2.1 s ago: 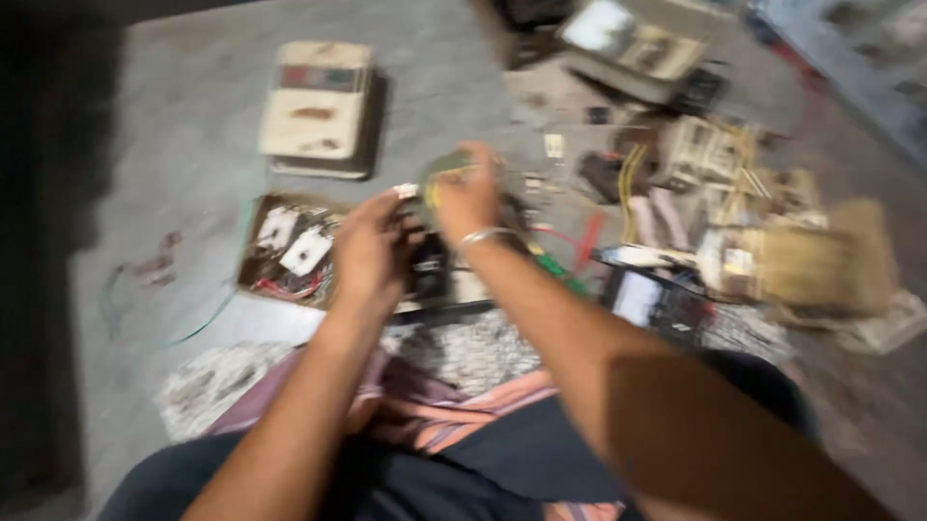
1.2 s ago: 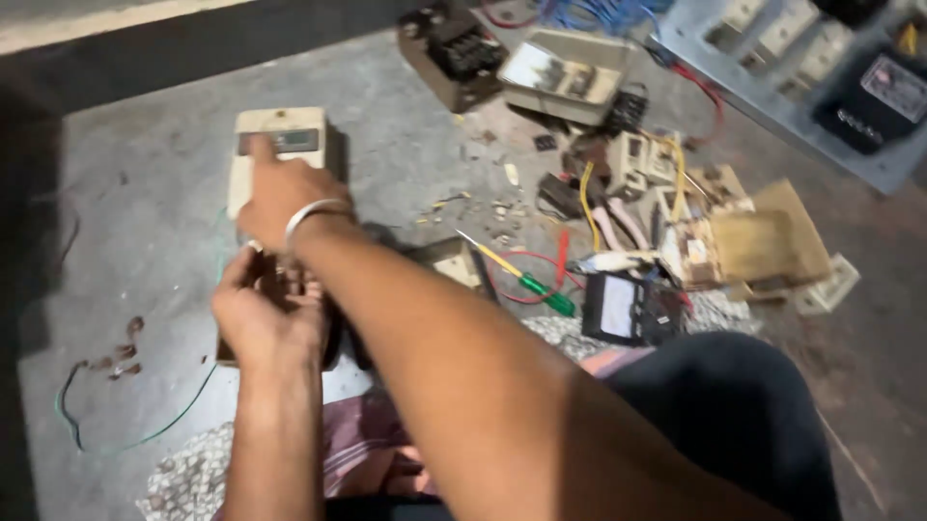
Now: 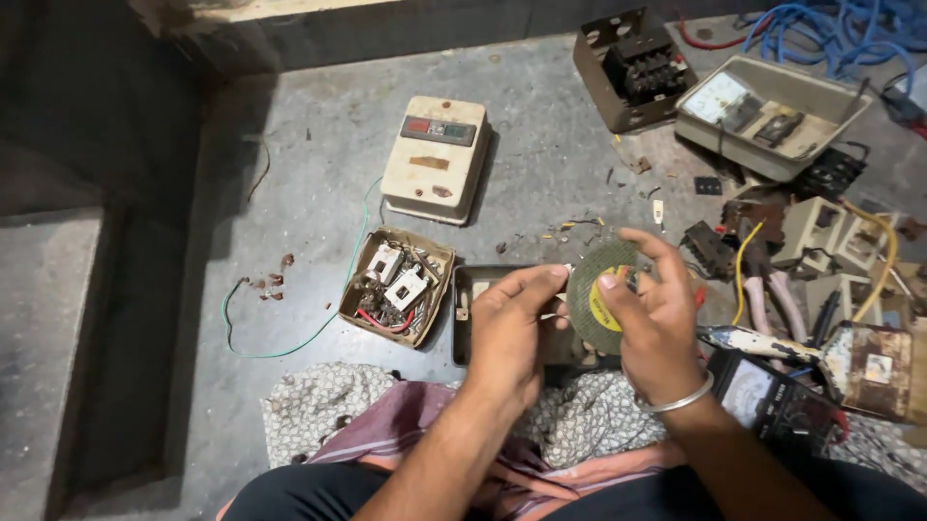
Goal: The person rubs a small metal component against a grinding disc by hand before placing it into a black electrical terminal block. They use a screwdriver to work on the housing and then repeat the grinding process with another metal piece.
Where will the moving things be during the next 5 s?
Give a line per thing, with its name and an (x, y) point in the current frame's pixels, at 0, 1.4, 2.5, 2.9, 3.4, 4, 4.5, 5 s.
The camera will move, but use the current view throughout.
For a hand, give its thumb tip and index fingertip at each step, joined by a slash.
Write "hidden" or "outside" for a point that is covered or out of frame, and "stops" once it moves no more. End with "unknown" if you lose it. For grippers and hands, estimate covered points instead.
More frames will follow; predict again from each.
green grinding disc with yellow label: (616, 297) (615, 297) (596, 332) (613, 322) (624, 310) (653, 290) (643, 301) (647, 297)
small metal contact piece: (568, 269) (562, 272) (571, 281) (573, 282) (574, 282) (592, 287) stops
left hand: (557, 273)/(565, 273) (550, 275)/(553, 278) (558, 287)/(565, 292) (557, 288)/(566, 291) (562, 291)/(568, 291) (576, 290)/(577, 297) stops
right hand: (609, 282)/(624, 233) (597, 286)/(615, 245) (592, 308)/(620, 269) (609, 301)/(632, 260) (625, 290)/(651, 259) (644, 274)/(665, 223) (631, 286)/(651, 248) (637, 282)/(657, 246)

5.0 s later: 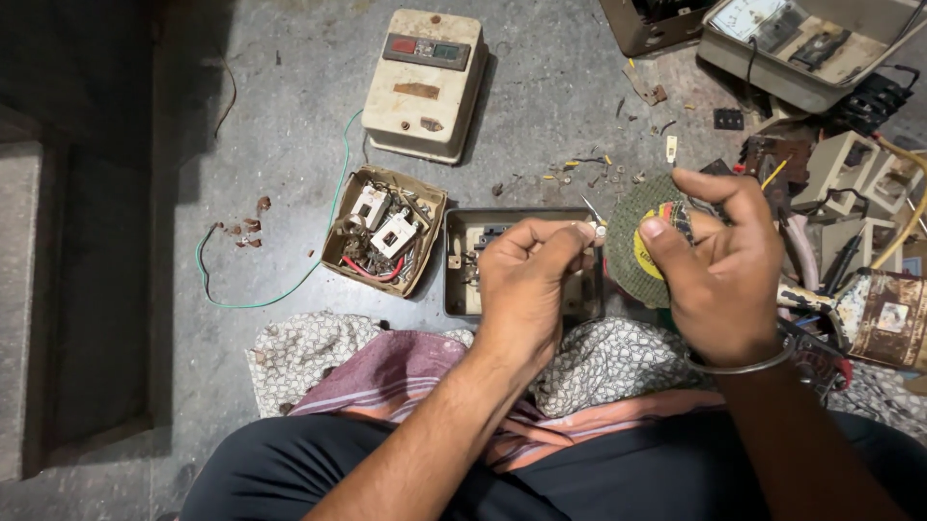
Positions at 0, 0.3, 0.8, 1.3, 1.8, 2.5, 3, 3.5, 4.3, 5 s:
green grinding disc with yellow label: (665, 242) (664, 245) (671, 233) (670, 231) (671, 236) (684, 208) (684, 247) (692, 240) stops
small metal contact piece: (597, 230) (597, 232) (601, 243) (604, 247) (599, 235) (616, 244) (608, 234) (613, 239) (610, 241) (620, 269)
left hand: (582, 231)/(585, 238) (582, 231)/(584, 240) (585, 236)/(585, 241) (589, 235)/(590, 237) (589, 232)/(590, 235) (599, 236)/(600, 238) (595, 229)/(592, 236) (600, 233)/(599, 237) (597, 234)/(597, 237) (609, 253)/(610, 256)
right hand: (655, 225)/(681, 181) (655, 228)/(678, 183) (657, 220)/(683, 178) (655, 208)/(679, 170) (662, 223)/(690, 184) (678, 187)/(708, 155) (679, 231)/(724, 194) (684, 222)/(722, 186) (676, 221)/(709, 185) (679, 212)/(713, 180)

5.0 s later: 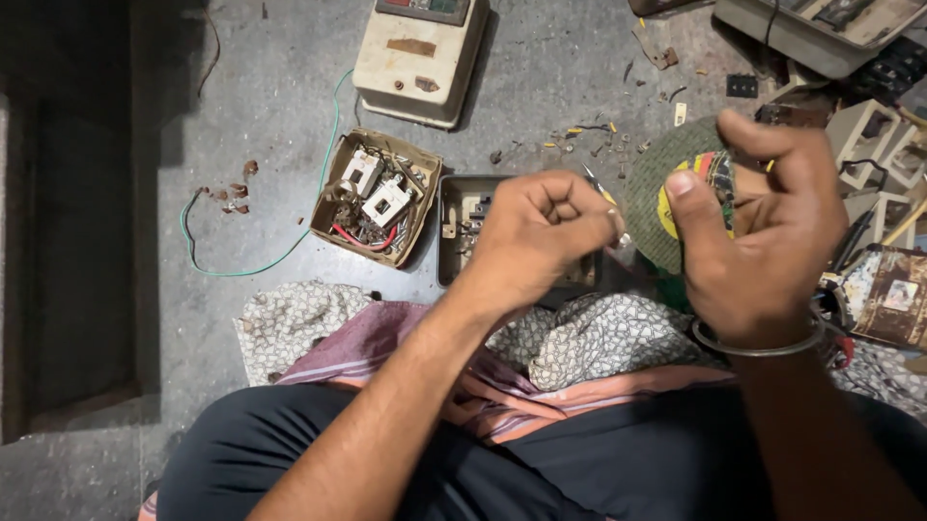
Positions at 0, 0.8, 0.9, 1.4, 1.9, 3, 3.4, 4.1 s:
green grinding disc with yellow label: (697, 195) (677, 223) (661, 237) (712, 192) (687, 174) (688, 182) (699, 182) (692, 176)
small metal contact piece: (621, 234) (613, 182) (611, 175) (605, 189) (612, 201) (619, 223) hidden hidden
left hand: (610, 218)/(610, 221) (603, 189)/(606, 188) (585, 169)/(588, 169) (587, 180)/(591, 185) (603, 197)/(613, 185) (614, 207)/(619, 200) (621, 224)/(630, 192) (614, 214)/(625, 196)
right hand: (688, 172)/(727, 136) (672, 206)/(714, 159) (668, 214)/(710, 167) (714, 179)/(771, 123) (687, 162)/(711, 103) (690, 173)/(732, 120) (706, 165)/(759, 113) (695, 168)/(745, 111)

